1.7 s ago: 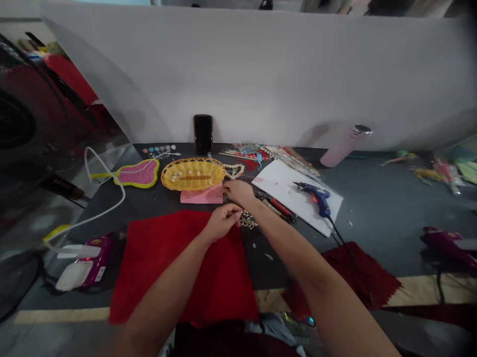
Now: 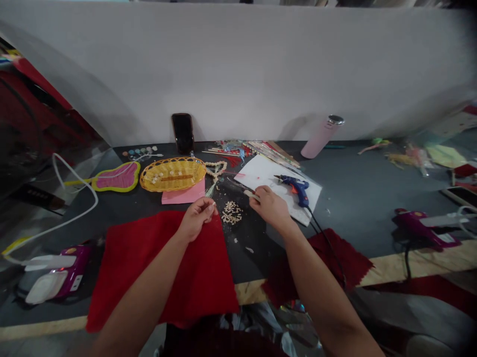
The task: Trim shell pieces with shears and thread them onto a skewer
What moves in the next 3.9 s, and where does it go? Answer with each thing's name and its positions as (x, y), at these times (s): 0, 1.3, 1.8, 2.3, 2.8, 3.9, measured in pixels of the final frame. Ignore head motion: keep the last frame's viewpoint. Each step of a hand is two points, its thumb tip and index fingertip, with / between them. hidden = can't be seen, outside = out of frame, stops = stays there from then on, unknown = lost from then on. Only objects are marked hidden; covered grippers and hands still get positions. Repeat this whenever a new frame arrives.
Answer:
red-handled metal shears: (245, 188) (231, 198) (230, 197) (239, 192) (244, 187) (248, 190)
right hand: (253, 196)/(255, 195) (251, 209)/(236, 200) (250, 208)/(236, 201) (252, 202)/(244, 194) (250, 201)/(250, 189) (231, 209)/(231, 210)

